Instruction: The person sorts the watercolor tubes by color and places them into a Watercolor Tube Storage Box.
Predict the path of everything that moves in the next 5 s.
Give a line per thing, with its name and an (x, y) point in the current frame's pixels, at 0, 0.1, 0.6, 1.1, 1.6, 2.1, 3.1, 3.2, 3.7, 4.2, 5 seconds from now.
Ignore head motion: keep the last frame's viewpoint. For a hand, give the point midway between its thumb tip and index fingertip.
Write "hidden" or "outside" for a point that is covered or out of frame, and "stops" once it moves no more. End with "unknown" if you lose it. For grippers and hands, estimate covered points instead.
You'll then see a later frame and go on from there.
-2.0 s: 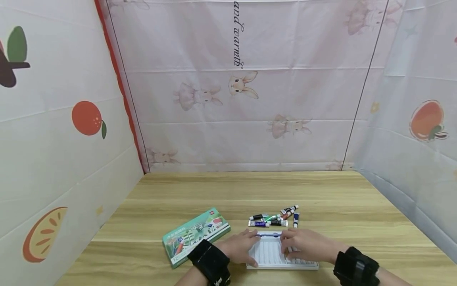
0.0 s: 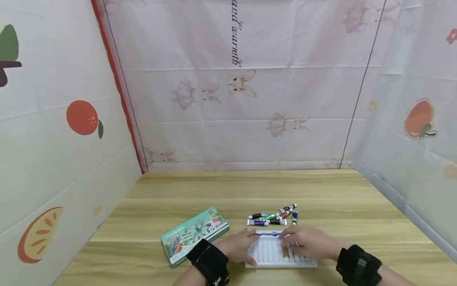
blue paint tube: (294, 218) (294, 218) (294, 219) (295, 218) (299, 221) (302, 220) (276, 243) (277, 243) (276, 244) (280, 251) (280, 252)
right hand: (283, 246) (288, 235) (294, 220) (296, 226) (300, 226) (304, 225) (273, 252) (272, 252) (272, 253) (275, 254) (276, 256)

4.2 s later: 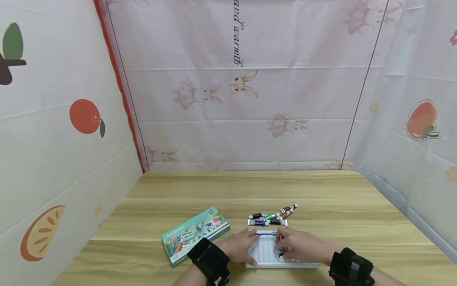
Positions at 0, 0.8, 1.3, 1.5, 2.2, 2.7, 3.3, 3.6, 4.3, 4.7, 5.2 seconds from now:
dark green paint tube: (277, 222) (277, 222) (277, 222) (277, 222) (277, 222) (277, 222) (274, 223) (275, 223) (271, 250) (273, 253) (276, 252)
right hand: (275, 254) (276, 256) (276, 257) (276, 258) (275, 254) (276, 222) (273, 224) (272, 224) (266, 249) (267, 251) (270, 255)

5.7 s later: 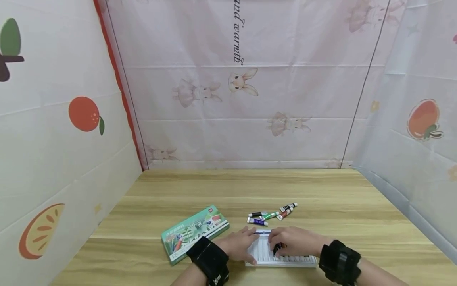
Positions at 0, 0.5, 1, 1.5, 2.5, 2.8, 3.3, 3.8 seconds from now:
black paint tube: (288, 207) (288, 207) (288, 207) (285, 206) (289, 209) (290, 209) (294, 216) (282, 222)
right hand: (269, 254) (269, 255) (281, 208) (286, 204) unknown

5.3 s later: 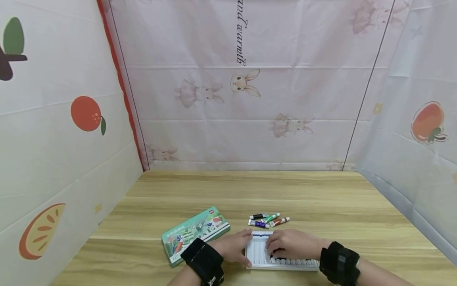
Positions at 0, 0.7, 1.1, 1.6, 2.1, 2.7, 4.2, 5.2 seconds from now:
black paint tube: (258, 216) (258, 216) (258, 216) (258, 216) (258, 216) (256, 217) (261, 216) (268, 253)
right hand: (266, 256) (266, 256) (266, 252) (267, 253) (259, 219) (255, 218) (255, 221) (261, 257)

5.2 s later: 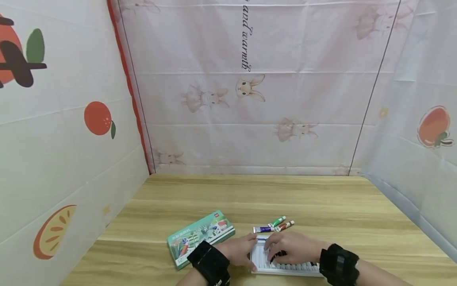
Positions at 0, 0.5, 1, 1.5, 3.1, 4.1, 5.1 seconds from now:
red-brown paint tube: (284, 226) (284, 226) (284, 226) (284, 226) (288, 227) (284, 221) (265, 252)
right hand: (267, 261) (266, 263) (266, 263) (277, 234) (285, 225) (275, 227) (257, 257)

